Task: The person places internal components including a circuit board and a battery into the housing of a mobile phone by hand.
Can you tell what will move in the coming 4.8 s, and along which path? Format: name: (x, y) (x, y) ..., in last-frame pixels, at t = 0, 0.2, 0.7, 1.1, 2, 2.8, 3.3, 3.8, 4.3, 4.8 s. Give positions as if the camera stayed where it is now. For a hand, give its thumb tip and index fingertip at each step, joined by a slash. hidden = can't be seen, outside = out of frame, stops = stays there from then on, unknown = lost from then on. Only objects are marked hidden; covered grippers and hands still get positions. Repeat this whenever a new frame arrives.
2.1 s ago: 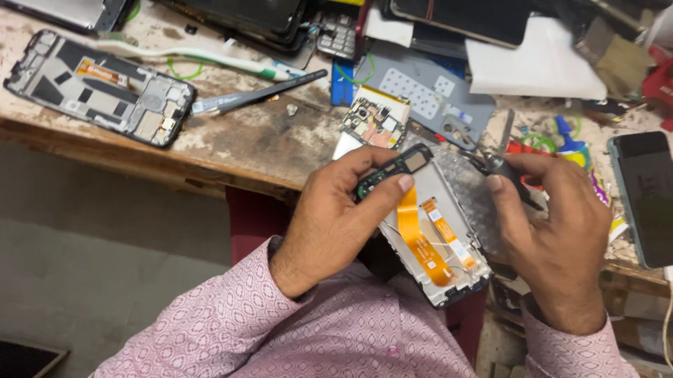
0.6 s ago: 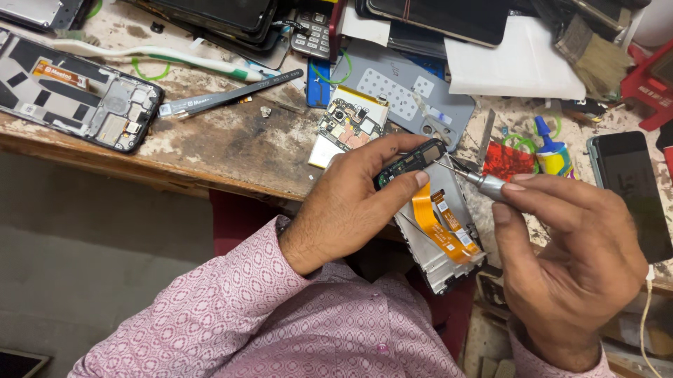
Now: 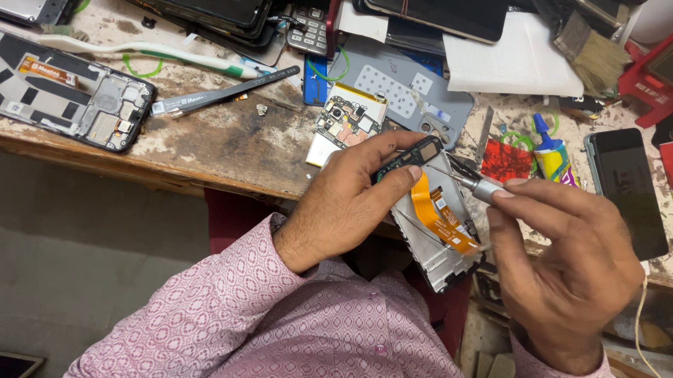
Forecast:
silver precision screwdriver: (485, 189) (480, 189) (477, 188) (476, 189) (467, 183) (473, 174) (470, 169) (469, 167) (475, 168) (474, 167)
right hand: (493, 205)/(508, 203) (488, 205)/(503, 204) (482, 207)/(495, 200) (481, 208)/(492, 200) (476, 207)/(477, 180) (491, 190)/(506, 173) (484, 193)/(500, 171) (481, 188)/(499, 167) (479, 187)/(486, 158) (478, 186)/(491, 157)

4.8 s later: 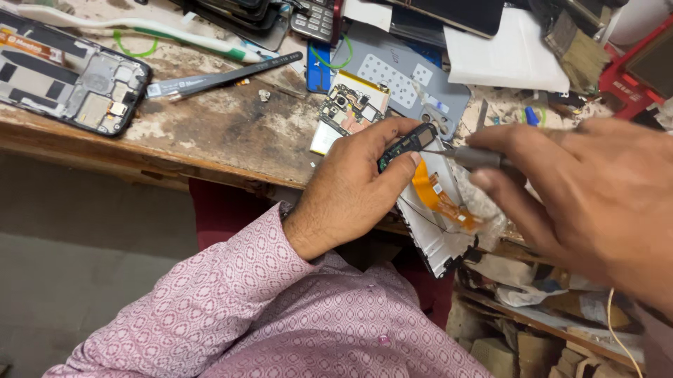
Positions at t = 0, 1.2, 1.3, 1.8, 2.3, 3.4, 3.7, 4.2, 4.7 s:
silver precision screwdriver: (475, 158) (482, 164) (495, 162) (509, 153) (500, 153) (492, 149) (498, 144) (497, 136) (503, 136)
right hand: (479, 176)/(491, 148) (487, 180)/(491, 142) (501, 176)/(504, 142) (510, 167)/(513, 136) (498, 166)/(505, 139) (501, 165)/(496, 137) (509, 160)/(522, 140) (511, 151)/(517, 122) (506, 152)/(521, 127)

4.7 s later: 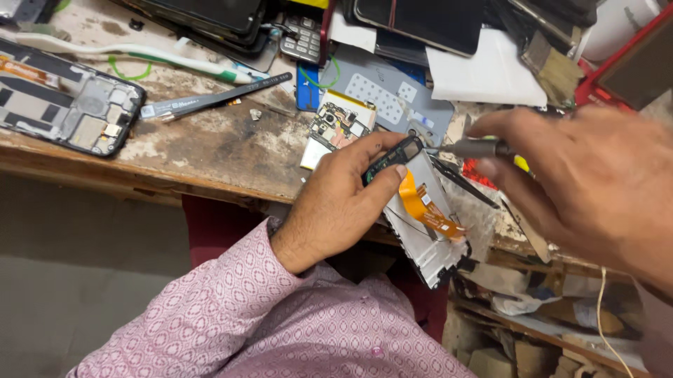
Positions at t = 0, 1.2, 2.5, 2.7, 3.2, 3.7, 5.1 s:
phone housing with orange flex cables: (420, 210) (416, 207) (420, 206) (423, 193) (329, 251) (264, 253) (257, 247)
silver precision screwdriver: (476, 148) (461, 145) (532, 153) (562, 143) (370, 161) (268, 155) (398, 138)
left hand: (401, 169)/(404, 142) (397, 169)/(405, 143) (391, 164)/(401, 133) (378, 152)/(392, 116) (262, 229)/(268, 186) (191, 243)/(198, 199) (178, 235)/(176, 196)
right hand: (479, 163)/(493, 139) (462, 164)/(468, 133) (526, 161)/(542, 143) (561, 158)/(587, 142) (391, 172)/(386, 148) (306, 179)/(267, 144) (399, 155)/(376, 104)

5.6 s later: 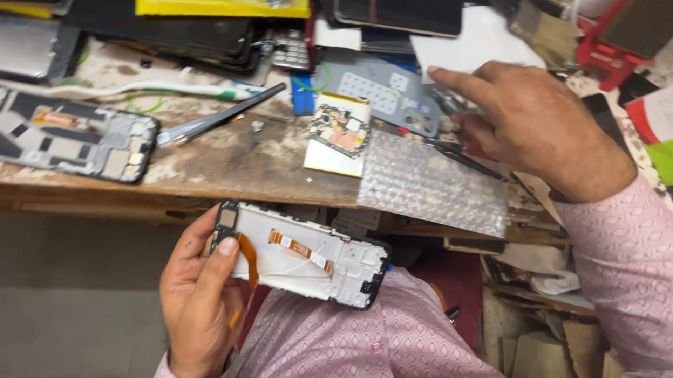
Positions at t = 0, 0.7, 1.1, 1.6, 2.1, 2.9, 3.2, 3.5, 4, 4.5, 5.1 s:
phone housing with orange flex cables: (300, 255) (332, 253) (371, 248) (393, 230) (408, 216) (410, 222) (383, 231) (406, 223) (317, 200) (259, 198) (268, 199)
silver precision screwdriver: (447, 102) (462, 98) stops
phone circuit board: (339, 129) (339, 129) (339, 129) (339, 129) (339, 129) (339, 129) (339, 129) (339, 129) (339, 129) (309, 137) (323, 117)
bubble wrap sheet: (431, 184) (427, 179) (373, 178) stops
left hand: (228, 245)/(224, 209) (266, 238)/(258, 201) (297, 229)/(291, 192) (326, 214)/(323, 183) (332, 207)/(326, 188) (365, 286)/(368, 247) (358, 296)/(353, 258) (373, 293)/(372, 245) (303, 279)/(292, 234) (252, 282)/(235, 227) (263, 280)/(245, 223)
right hand: (466, 124)/(442, 75) (445, 232)/(462, 197) (478, 263)/(472, 222) (456, 264)/(453, 244) (473, 249)/(475, 222) (459, 226)/(460, 185) (426, 239)/(436, 199) (445, 229)/(455, 189) (398, 172)/(403, 145) (322, 160)/(349, 123) (360, 121)/(369, 101)

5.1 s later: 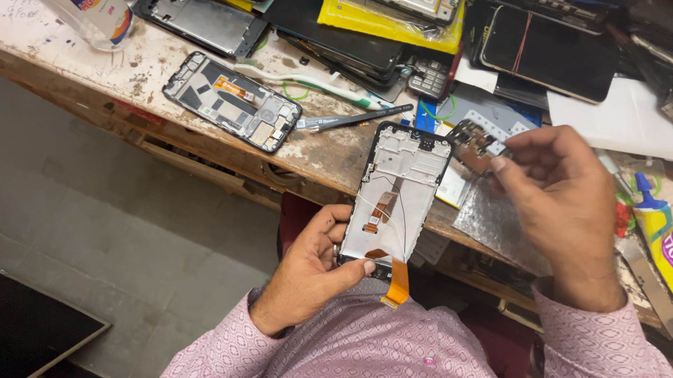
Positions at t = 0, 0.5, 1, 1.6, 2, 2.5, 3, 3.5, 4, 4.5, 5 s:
phone housing with orange flex cables: (393, 202) (415, 218) (414, 220) (418, 223) (419, 221) (411, 218) (409, 217) (409, 215) (432, 209) (438, 227) (413, 241)
phone circuit board: (478, 147) (456, 173) (442, 177) (440, 179) (442, 176) (424, 176) (420, 174) (421, 172) (447, 159) (452, 177) (418, 191)
left hand: (368, 268)/(365, 216) (384, 279)/(386, 229) (387, 280)/(389, 233) (390, 283)/(392, 234) (390, 283)/(390, 232) (388, 281)/(386, 224) (387, 280)/(385, 222) (387, 278)/(383, 218) (407, 277)/(403, 219) (415, 297)/(412, 224) (383, 217)/(390, 183)
right hand: (500, 160)/(514, 146) (484, 182)/(487, 157) (472, 189)/(475, 166) (469, 187)/(470, 167) (458, 195)/(469, 158) (433, 205)/(453, 165) (430, 200)/(446, 169) (431, 195)/(450, 161) (466, 209)/(500, 156) (460, 193)/(483, 148) (432, 210)/(451, 164)

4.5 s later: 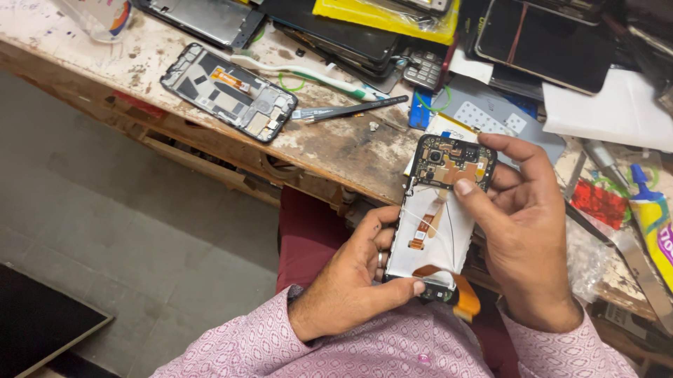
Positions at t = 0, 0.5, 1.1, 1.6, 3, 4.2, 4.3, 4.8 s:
phone housing with orange flex cables: (440, 217) (414, 232) (410, 237) (409, 235) (418, 228) (407, 233) (407, 235) (399, 233)
phone circuit board: (453, 165) (422, 180) (417, 188) (414, 186) (421, 178) (411, 186) (412, 188) (405, 188)
left hand: (416, 286)/(414, 214) (384, 208)/(392, 174) (387, 212)/(395, 176) (387, 210)/(392, 175) (394, 199)/(398, 176) (377, 203)/(387, 176) (378, 204)/(388, 176) (383, 203)/(383, 179)
right hand: (462, 183)/(485, 138) (434, 200)/(453, 154) (427, 215)/(438, 184) (424, 214)/(429, 182) (443, 205)/(429, 178) (448, 190)/(439, 168) (447, 190)/(441, 173) (438, 188)/(437, 177)

